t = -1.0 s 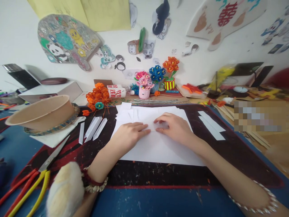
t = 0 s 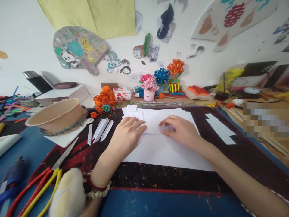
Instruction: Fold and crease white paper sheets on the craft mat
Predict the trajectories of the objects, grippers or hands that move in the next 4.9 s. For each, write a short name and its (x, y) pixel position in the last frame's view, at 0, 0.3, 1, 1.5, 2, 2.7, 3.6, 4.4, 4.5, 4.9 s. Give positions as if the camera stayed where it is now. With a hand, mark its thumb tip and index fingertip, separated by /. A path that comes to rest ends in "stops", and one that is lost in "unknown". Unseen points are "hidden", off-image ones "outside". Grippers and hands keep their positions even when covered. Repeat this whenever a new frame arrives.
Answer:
left hand: (142, 130)/(146, 130) (148, 130)/(151, 129) (148, 131)/(147, 127) (148, 131)/(148, 127) (150, 132)/(154, 130) (151, 133)/(154, 131) (144, 135)/(148, 138) (149, 136)/(142, 136) (144, 136)/(137, 136) (147, 130)/(143, 134)

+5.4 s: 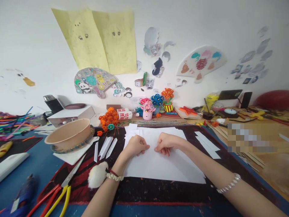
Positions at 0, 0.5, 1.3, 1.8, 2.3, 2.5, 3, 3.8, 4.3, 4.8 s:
small folded white paper piece: (154, 147) (156, 146) (157, 144) (158, 141) (161, 146) (164, 140) (159, 143) (158, 145) (159, 145) (160, 143)
left hand: (150, 147)/(145, 150) (148, 147)/(145, 151) (151, 141)/(151, 143) (153, 139)/(154, 142) (154, 141)/(155, 145) (153, 142)/(154, 146) (152, 137)/(154, 139) (154, 138)/(155, 140) stops
right hand: (155, 153)/(161, 153) (167, 153)/(175, 153) (157, 138)/(157, 138) (157, 134)/(158, 139) (158, 135)/(160, 141) (166, 127)/(166, 131) (157, 135)/(157, 137) (157, 135)/(158, 140) (158, 135)/(160, 140) (161, 132)/(162, 136)

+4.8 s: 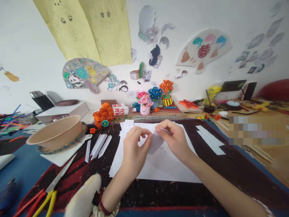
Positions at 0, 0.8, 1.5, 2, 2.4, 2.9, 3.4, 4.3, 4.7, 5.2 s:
small folded white paper piece: (157, 140) (154, 132) (154, 139) (155, 140) (153, 138) (151, 137) (150, 136) (152, 143) stops
left hand: (149, 136)/(151, 138) (149, 132)/(148, 134) (148, 137)/(150, 140) (149, 137)/(150, 140) (146, 136)/(147, 137) (143, 132)/(143, 135) (140, 131)/(141, 133) (149, 138)/(151, 140) stops
right hand: (157, 128)/(159, 133) (161, 123)/(161, 124) (154, 135)/(153, 137) (155, 135)/(154, 137) (158, 133)/(156, 135) (158, 132)/(157, 134) (159, 132)/(158, 134) (154, 135)/(154, 136) stops

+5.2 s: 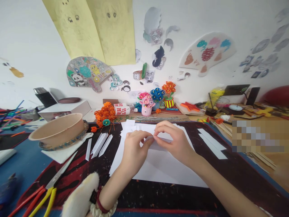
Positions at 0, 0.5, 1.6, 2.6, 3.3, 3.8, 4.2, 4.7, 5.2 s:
small folded white paper piece: (154, 144) (154, 144) (152, 138) (144, 130) (150, 141) (151, 142) stops
left hand: (152, 138)/(153, 141) (152, 139)/(154, 141) (146, 132)/(146, 134) (130, 123)/(129, 124) (143, 133)/(144, 135) (148, 137)/(151, 139) stops
right hand: (156, 136)/(156, 139) (157, 137)/(157, 139) (159, 134)/(159, 135) (163, 128)/(163, 129) (154, 137)/(154, 142) (153, 139)/(153, 144) (152, 139)/(153, 145) (153, 139)/(154, 145) (155, 137)/(154, 144)

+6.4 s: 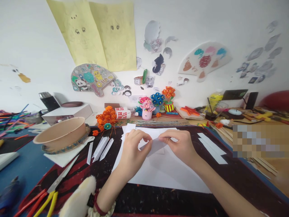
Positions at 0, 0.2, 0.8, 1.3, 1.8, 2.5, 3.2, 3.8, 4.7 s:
small folded white paper piece: (156, 145) (156, 143) (160, 140) (164, 136) (156, 147) (162, 140) (157, 143) (156, 147) (159, 143)
right hand: (161, 137)/(158, 142) (163, 134)/(161, 140) (167, 130)/(167, 135) (171, 127)/(171, 130) (159, 139)/(155, 146) (168, 130)/(168, 134) (164, 133)/(162, 137) (159, 138)/(156, 144) (166, 131)/(164, 135)

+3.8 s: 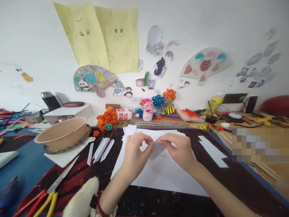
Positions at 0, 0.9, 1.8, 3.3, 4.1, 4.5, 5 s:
small folded white paper piece: (157, 149) (161, 144) (156, 153) (159, 147) (156, 154) (127, 152) (113, 155)
left hand: (151, 142)/(152, 146) (149, 141)/(150, 144) (153, 143)/(154, 145) (151, 141)/(152, 144) (153, 142)/(154, 145) (126, 139)/(127, 141) (103, 155)/(105, 157)
right hand: (160, 139)/(157, 145) (168, 133)/(166, 137) (159, 141)/(156, 146) (162, 137)/(162, 142) (156, 141)/(155, 147) (130, 136)/(127, 141) (120, 140)/(118, 144)

